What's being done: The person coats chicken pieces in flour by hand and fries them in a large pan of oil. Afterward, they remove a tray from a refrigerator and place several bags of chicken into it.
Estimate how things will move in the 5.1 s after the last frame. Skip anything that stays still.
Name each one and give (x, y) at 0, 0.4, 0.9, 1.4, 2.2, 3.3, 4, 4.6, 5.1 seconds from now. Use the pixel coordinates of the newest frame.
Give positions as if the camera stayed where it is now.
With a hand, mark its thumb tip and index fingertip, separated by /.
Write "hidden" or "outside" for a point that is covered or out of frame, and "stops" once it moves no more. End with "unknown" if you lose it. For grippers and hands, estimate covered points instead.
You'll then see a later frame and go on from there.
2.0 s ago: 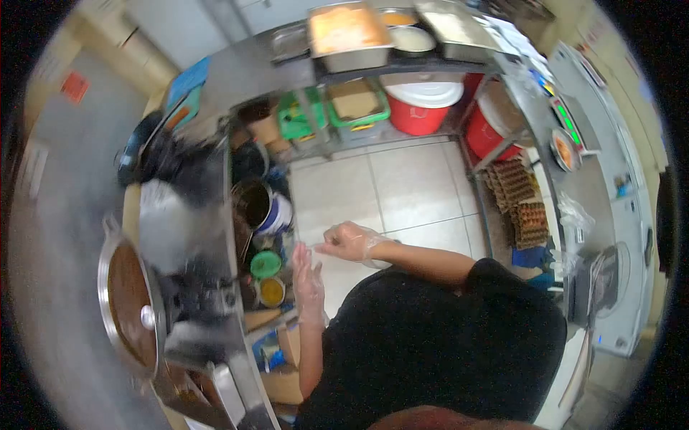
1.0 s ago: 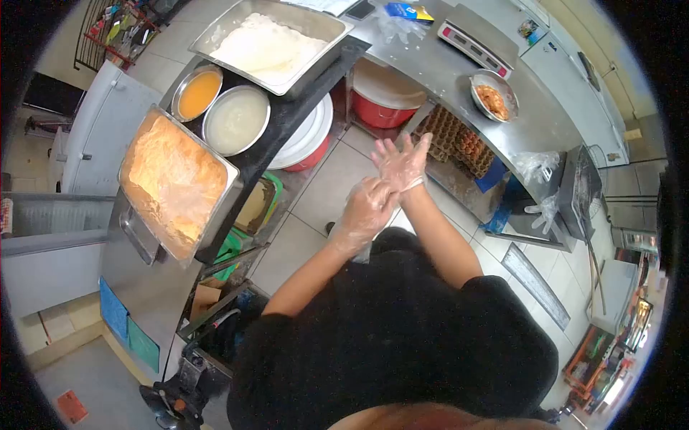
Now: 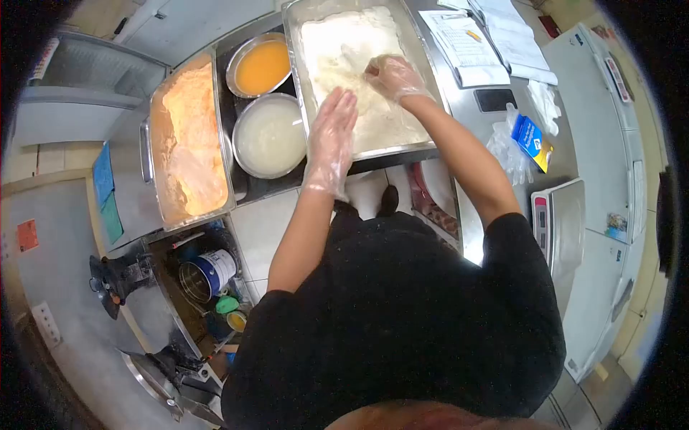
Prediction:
left hand: (345, 102)/(339, 89) (367, 73)/(352, 61) (364, 98)/(363, 88) (327, 60)/(356, 60) (367, 100)/(362, 89) (365, 85)/(363, 85) (376, 104)/(376, 100) (364, 113)/(363, 112) (367, 83)/(365, 60)
right hand: (366, 75)/(372, 70) (384, 79)/(389, 78) (369, 80)/(373, 77) (360, 112)/(366, 107) (395, 101)/(399, 96) (389, 96)/(382, 80) (398, 61)/(365, 65) (356, 34)/(358, 44) (377, 34)/(371, 37)

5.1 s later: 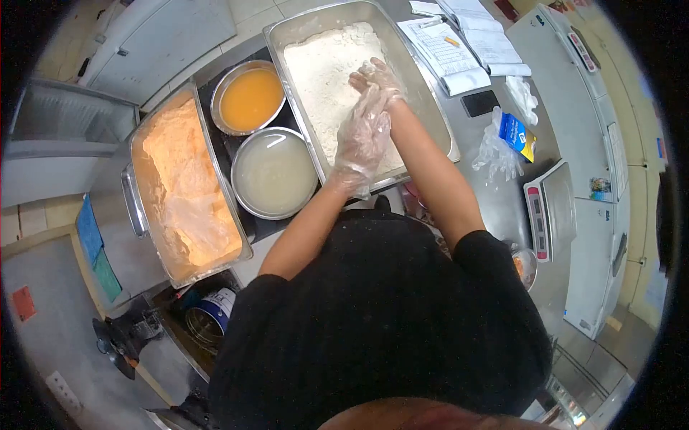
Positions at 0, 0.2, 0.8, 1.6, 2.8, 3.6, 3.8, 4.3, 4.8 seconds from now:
left hand: (384, 115)/(380, 91) (382, 109)/(380, 96) (381, 119)/(376, 115) (369, 118)/(364, 124) (353, 95)/(380, 100) (310, 77)/(333, 71) (308, 65)/(331, 59) (375, 112)/(364, 78) (502, 246)/(497, 234)
right hand: (374, 56)/(365, 58) (377, 60)/(373, 64) (388, 65)/(392, 60) (390, 73)/(387, 78) (373, 78)/(369, 74) (348, 114)/(352, 108) (343, 126)/(345, 122) (435, 156)/(437, 136) (523, 297)/(523, 299)

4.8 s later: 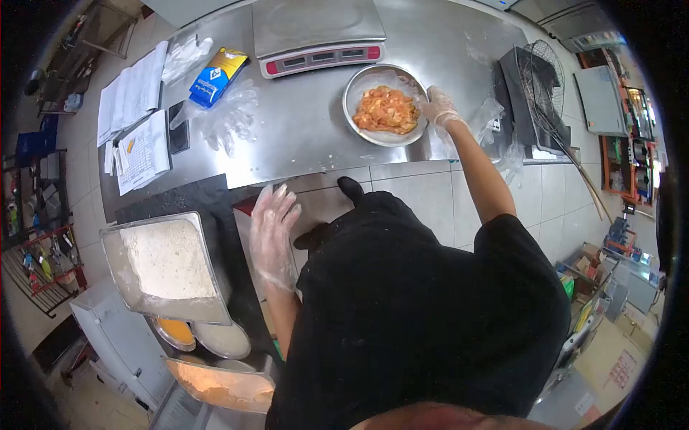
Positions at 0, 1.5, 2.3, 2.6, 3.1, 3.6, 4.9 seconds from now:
round steel mixing bowl: (385, 104) (124, 295) (116, 299) (123, 309) (120, 312) (124, 310) (252, 171)
pile of marinated chicken pieces: (385, 111) (149, 294) (179, 272) (184, 269) (190, 266) (191, 258) (191, 258)
left hand: (264, 211)/(266, 192) (120, 316)/(115, 311) (119, 322)/(107, 317) (122, 328)/(110, 322) (119, 329)/(106, 325) (129, 328)/(112, 325) (187, 268)/(180, 249)
right hand: (423, 98)/(430, 94) (145, 317)/(140, 311) (144, 318)/(143, 311) (140, 302)/(138, 295) (139, 305)/(137, 292) (145, 295)/(143, 294) (276, 159)/(281, 147)

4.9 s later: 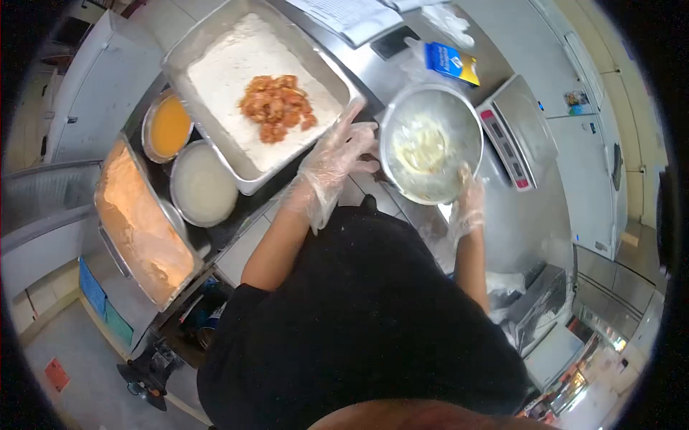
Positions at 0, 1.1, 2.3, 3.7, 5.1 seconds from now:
round steel mixing bowl: (431, 144) (442, 156) stops
pile of marinated chicken pieces: (277, 106) (277, 106) hidden (260, 97) (267, 98)
left hand: (367, 130)/(354, 106) (203, 68)/(192, 66) (256, 101)/(249, 96) (266, 124)/(247, 116) (269, 125)/(242, 116)
right hand: (458, 165)/(458, 161) (263, 42)/(259, 30) (274, 85)/(265, 85) (292, 109)/(288, 94) (292, 111)/(288, 90)

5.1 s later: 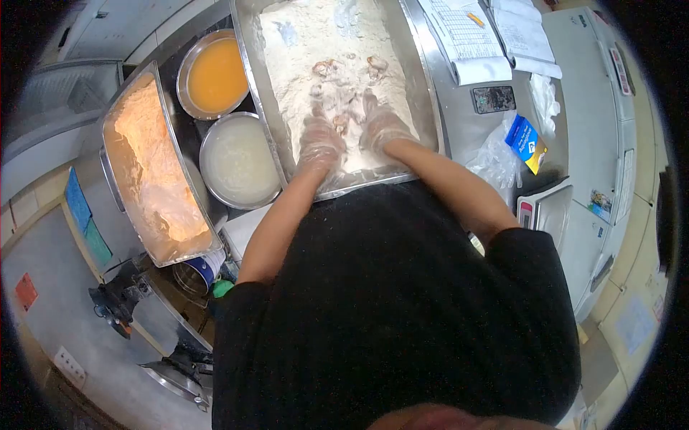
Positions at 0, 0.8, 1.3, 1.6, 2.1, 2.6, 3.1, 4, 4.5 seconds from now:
pile of marinated chicken pieces: (347, 97) (336, 97) (337, 103) (336, 100) (336, 98) (330, 92) (344, 101) (341, 103) (340, 114)
left hand: (338, 130)/(311, 105) (347, 130)/(326, 105) (335, 138)/(309, 122) (341, 132)/(317, 119) (349, 150)/(316, 118) (314, 86)/(301, 84) (345, 136)/(332, 97) (330, 127)/(319, 121) (312, 76)/(307, 70)
right hand: (370, 130)/(374, 100) (354, 120)/(340, 77) (347, 104)/(364, 94) (362, 129)/(369, 97) (365, 148)/(369, 98) (356, 76)/(356, 68) (364, 130)/(340, 86) (358, 135)/(373, 98) (354, 41)/(367, 42)

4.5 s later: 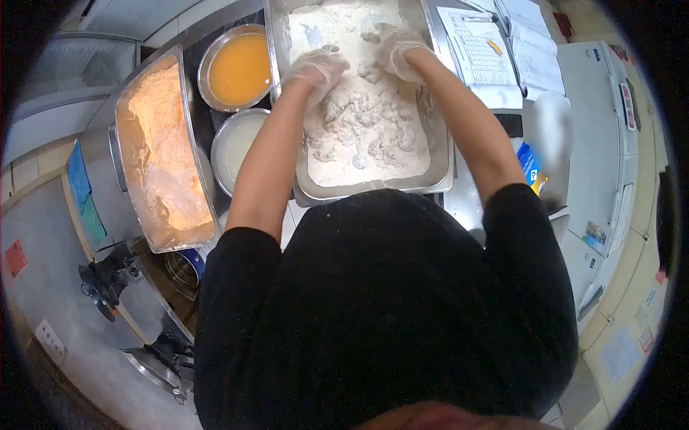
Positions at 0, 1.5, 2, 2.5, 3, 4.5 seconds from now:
pile of marinated chicken pieces: (361, 124) (359, 105) (360, 120) (368, 116) (362, 103) (353, 113)
left hand: (336, 84)/(331, 77) (344, 143)/(332, 129) (343, 62)/(330, 64) (364, 132)/(352, 106) (348, 116)/(337, 114) (369, 116)/(355, 115)
right hand: (380, 55)/(392, 58) (377, 129)/(383, 115) (379, 64)/(386, 57) (385, 123)/(387, 111) (382, 111)/(391, 95) (373, 139)/(339, 93)

